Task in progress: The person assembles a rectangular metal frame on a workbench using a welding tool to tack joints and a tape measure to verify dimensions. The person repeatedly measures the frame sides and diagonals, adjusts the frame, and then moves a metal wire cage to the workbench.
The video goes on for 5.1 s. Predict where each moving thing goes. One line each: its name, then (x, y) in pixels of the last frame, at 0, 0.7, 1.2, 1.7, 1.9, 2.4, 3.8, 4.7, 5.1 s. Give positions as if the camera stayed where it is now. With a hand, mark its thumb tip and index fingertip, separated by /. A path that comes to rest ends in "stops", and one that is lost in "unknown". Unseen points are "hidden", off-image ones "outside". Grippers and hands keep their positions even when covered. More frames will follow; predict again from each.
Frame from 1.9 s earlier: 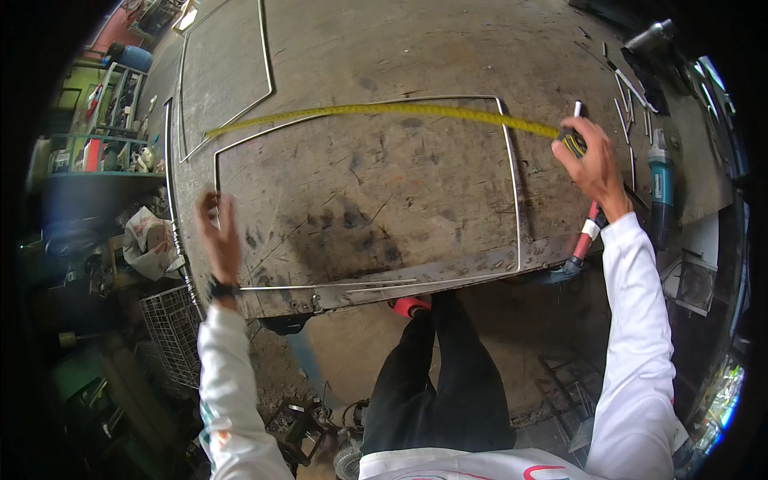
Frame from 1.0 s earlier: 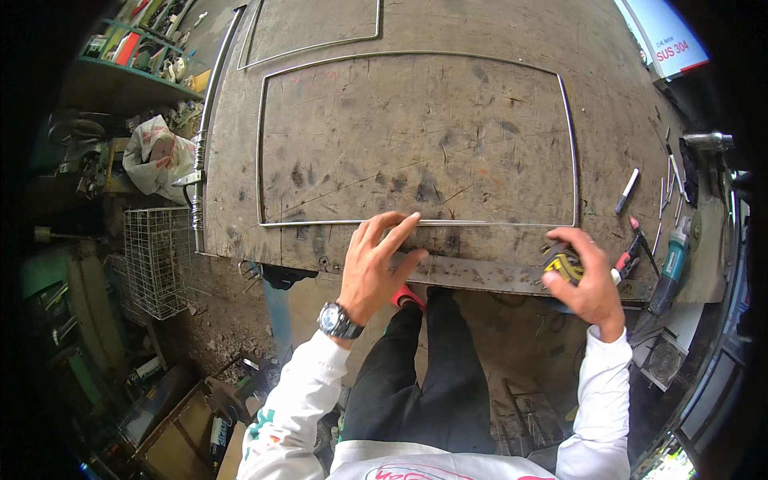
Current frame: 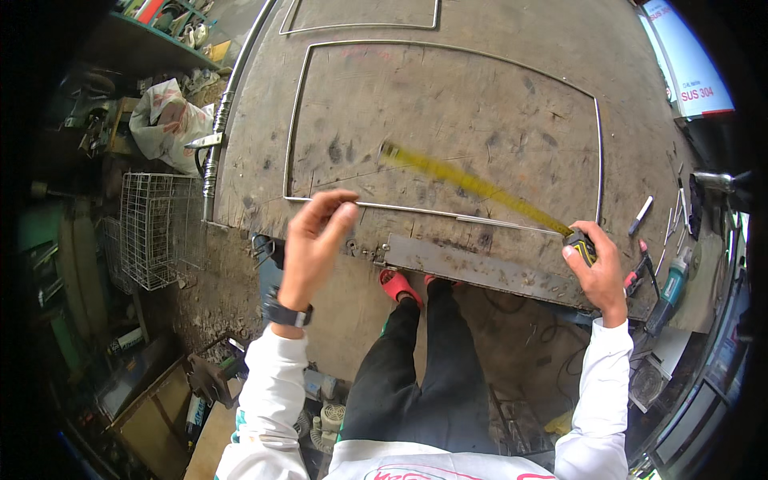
yellow and black tape measure: (581, 246) (552, 265) (467, 222) (467, 223) (466, 223) (466, 226) (581, 273) (608, 268) (633, 188)
rectangular metal rod frame: (444, 130) (444, 130) (439, 147) (438, 148) (437, 148) (443, 145) (432, 150) (438, 156) (443, 165)
left hand: (355, 214)/(356, 200) (474, 289)/(472, 240) (286, 186)/(273, 163) (277, 196)/(267, 171) (279, 197)/(269, 174) (282, 190)/(280, 181) (250, 185)/(249, 177) (255, 192)/(252, 177) (264, 201)/(260, 186)
right hand: (566, 255)/(574, 234) (535, 263)/(547, 245) (447, 227)/(466, 204) (445, 227)/(464, 207) (444, 228)/(465, 207) (447, 231)/(468, 213) (590, 279)/(595, 265) (600, 262)/(605, 252) (624, 182)/(629, 175)

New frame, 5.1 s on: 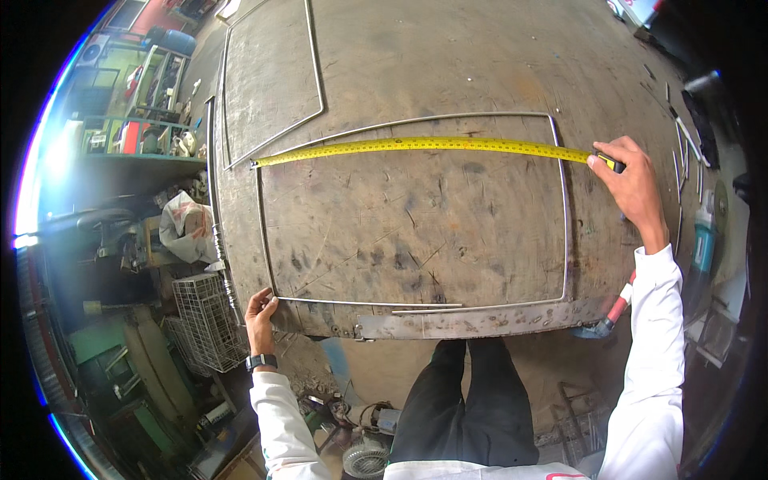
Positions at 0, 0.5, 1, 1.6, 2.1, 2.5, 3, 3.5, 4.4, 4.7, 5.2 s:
yellow and black tape measure: (608, 161) (606, 151) (601, 163) (587, 161) (582, 161) (582, 162) (627, 229) (648, 267) (617, 258) (607, 256) (610, 257)
rectangular metal rod frame: (414, 214) (416, 233) (409, 240) (397, 241) (388, 246) (390, 245) (422, 220) (402, 200) (402, 194) (411, 180) (419, 179)
left hand: (275, 300)/(269, 288) (270, 302)/(268, 293) (267, 299)/(267, 296) (260, 300)/(260, 298) (255, 301)/(255, 299) (256, 299)/(255, 298) (385, 323)/(381, 299) (436, 287)/(441, 274) (295, 290)/(276, 283) (287, 289)/(276, 284) (280, 287)/(276, 287)
right hand: (594, 160)/(600, 145) (589, 140)/(594, 127) (591, 148)/(596, 133) (585, 148)/(591, 139) (583, 149)/(590, 138) (583, 148)/(591, 134) (607, 228)/(612, 212) (616, 279)/(620, 263) (617, 248)/(618, 234) (603, 250)/(607, 232) (597, 249)/(606, 232)

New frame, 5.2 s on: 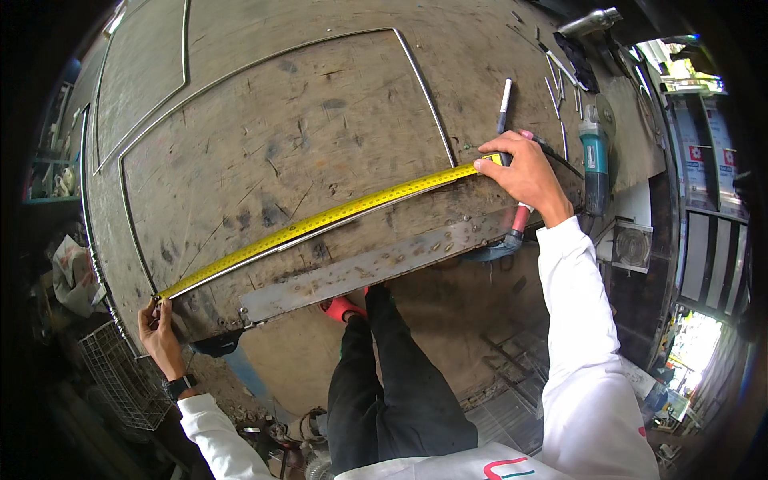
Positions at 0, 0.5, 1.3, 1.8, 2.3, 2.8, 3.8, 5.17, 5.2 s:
yellow and black tape measure: (496, 161) (496, 162) (501, 160) (499, 154) (500, 156) (499, 154) (489, 179) stops
right hand: (479, 165)/(485, 150) (474, 169)/(481, 153) (491, 184)/(491, 147) (497, 174)/(497, 130) (501, 179)/(492, 139) (504, 179)/(495, 135) (367, 230)/(362, 219) (353, 232)/(347, 225) (353, 231)/(347, 224)

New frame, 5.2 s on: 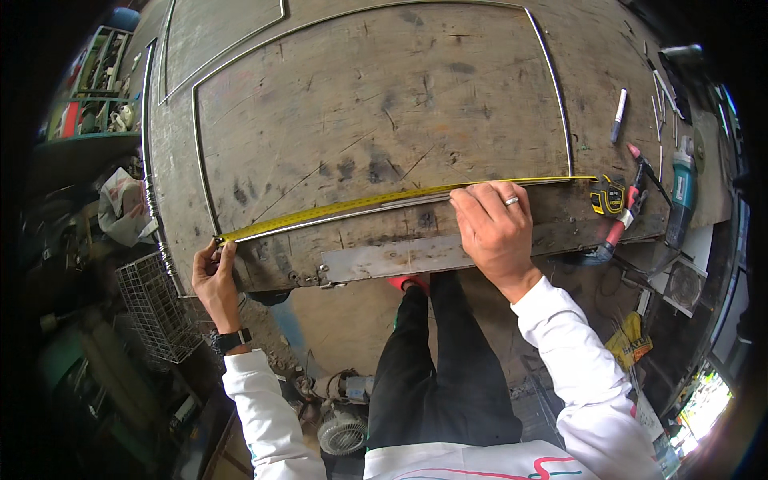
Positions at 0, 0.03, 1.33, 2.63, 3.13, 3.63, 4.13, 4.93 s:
yellow and black tape measure: (607, 196) (607, 196) (607, 196) (612, 167) (614, 167) (613, 167) (611, 168) (611, 174)
rectangular metal rod frame: (378, 108) (376, 108) (370, 110) (402, 97) (407, 93) (406, 91) (404, 94) (370, 101)
left hand: (227, 243)/(219, 239) (227, 243)/(218, 239) (404, 229)/(411, 199) (379, 227)/(397, 202) (377, 222)/(390, 201) (377, 220)/(392, 199) (375, 222)/(393, 201) (396, 221)/(400, 203)
right hand: (460, 206)/(457, 197) (460, 204)/(457, 196) (519, 214)/(517, 185) (591, 176)/(593, 158) (588, 176)/(591, 158) (588, 175)/(592, 159) (588, 175)/(592, 159) (582, 182)/(586, 165)

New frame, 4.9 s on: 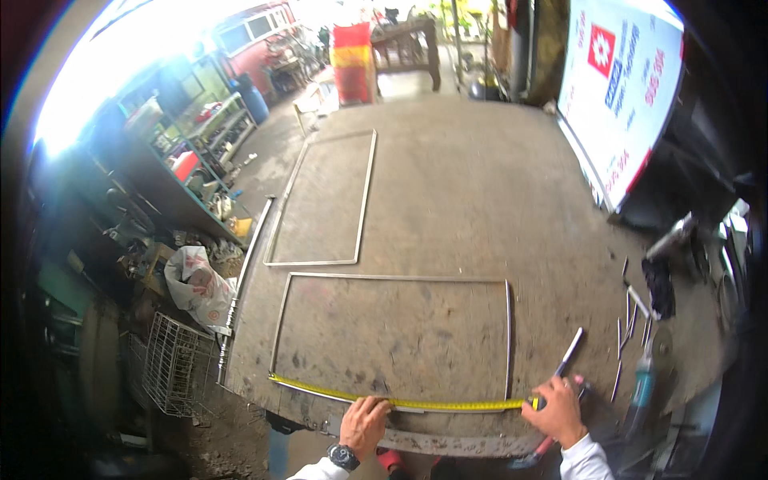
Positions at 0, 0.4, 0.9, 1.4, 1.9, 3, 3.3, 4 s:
yellow and black tape measure: (538, 403) (549, 391) (550, 392) (551, 393) (552, 394) (535, 400) stops
rectangular metal rod frame: (394, 340) (395, 333) (413, 319) (401, 330) (373, 349) (414, 343) stops
left hand: (385, 414)/(391, 405) (404, 402)/(406, 389) (432, 384)/(430, 383) (427, 391)/(427, 390) (397, 410)/(399, 402) (379, 405)/(383, 399) stops
right hand: (526, 408)/(537, 395) (541, 397)/(548, 386) (553, 382)/(561, 368) (559, 382)/(566, 371) (545, 396)/(550, 385) (527, 403)/(539, 393) stops

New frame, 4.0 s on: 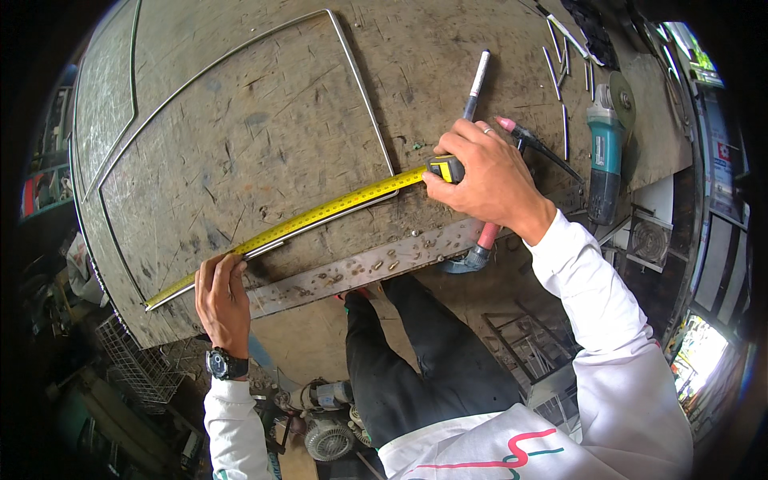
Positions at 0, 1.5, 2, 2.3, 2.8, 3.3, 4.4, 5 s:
yellow and black tape measure: (446, 169) (447, 168) (457, 126) (467, 154) (468, 147) (468, 147) (457, 372) (416, 336)
rectangular metal rod frame: (239, 148) (233, 153) (221, 169) (209, 175) (199, 186) (208, 180) (228, 166) (231, 161)
white marker pen: (478, 83) (478, 83) (478, 83) (478, 83) (480, 52) (418, 8) (526, 105) (526, 105)
dark marker cap: (469, 107) (469, 107) (469, 81) (469, 68) (469, 48) (406, 6) (438, 32) (438, 32)
left hand: (235, 266)/(233, 255) (236, 275)/(238, 257) (246, 268)/(247, 250) (255, 268)/(249, 250) (255, 261)/(248, 249) (255, 259)/(248, 251) (248, 267)/(242, 257) (246, 260)/(241, 251)
right hand: (431, 180)/(446, 152) (432, 173)/(449, 153) (437, 119)/(460, 127) (453, 142)/(468, 134) (476, 59)/(475, 49) (410, 12)/(414, 15) (419, 399)/(389, 332) outside

